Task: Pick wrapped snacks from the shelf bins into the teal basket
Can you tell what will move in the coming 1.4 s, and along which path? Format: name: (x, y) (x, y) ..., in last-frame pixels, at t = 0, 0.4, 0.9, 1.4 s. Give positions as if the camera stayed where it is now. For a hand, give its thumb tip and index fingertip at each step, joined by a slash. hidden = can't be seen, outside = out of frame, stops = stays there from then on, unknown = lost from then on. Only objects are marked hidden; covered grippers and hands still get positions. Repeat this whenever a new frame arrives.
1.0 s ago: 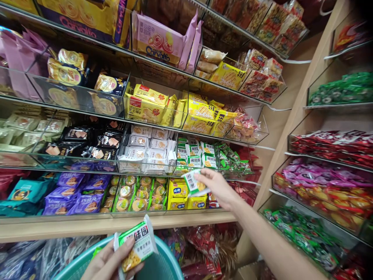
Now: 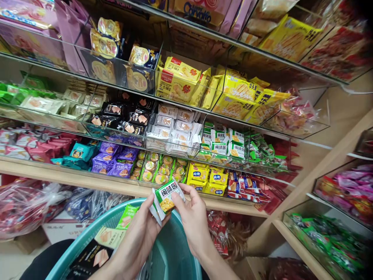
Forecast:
stack of green-and-white cracker packets: (166, 201) (160, 206) (164, 217) (165, 230)
green-and-white cracker packet: (170, 195) (163, 202) hidden hidden
left hand: (155, 194)/(164, 186) (162, 200)/(164, 189) (166, 208)/(167, 200) (177, 225)/(178, 209)
right hand: (174, 192)/(178, 185) (168, 199)/(170, 190) (167, 247)/(164, 197) (173, 244)/(160, 207)

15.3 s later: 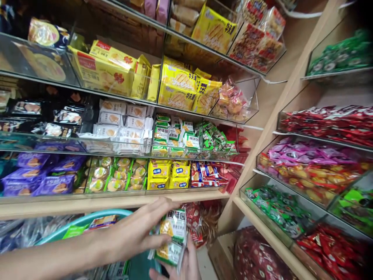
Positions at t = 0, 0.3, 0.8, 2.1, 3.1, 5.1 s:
stack of green-and-white cracker packets: (171, 240) (171, 246) (148, 260) (136, 269) (129, 257) (118, 263)
left hand: (170, 240)/(182, 208) (163, 263)/(181, 225) outside/(166, 229) outside/(160, 242) (129, 264)/(141, 251) (118, 266)/(132, 255)

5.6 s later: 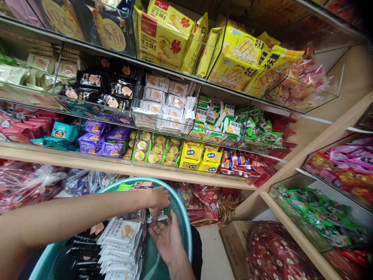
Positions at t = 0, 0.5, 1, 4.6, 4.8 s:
green-and-white cracker packet: hidden hidden (232, 128) (235, 118) (242, 114)
left hand: (153, 220)/(164, 210) (154, 218)/(167, 209) (152, 218)/(164, 211) (238, 113)/(231, 119) (236, 108)/(233, 115)

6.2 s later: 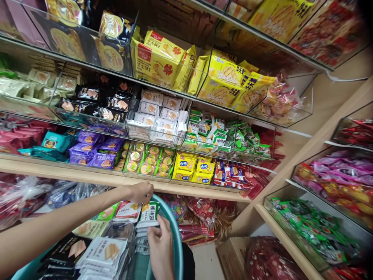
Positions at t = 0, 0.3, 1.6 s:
left hand: (152, 203)/(148, 202) (151, 202)/(148, 200) (179, 207)/(184, 196)
right hand: (152, 227)/(155, 214) (151, 228)/(155, 213) (187, 214)/(192, 204)

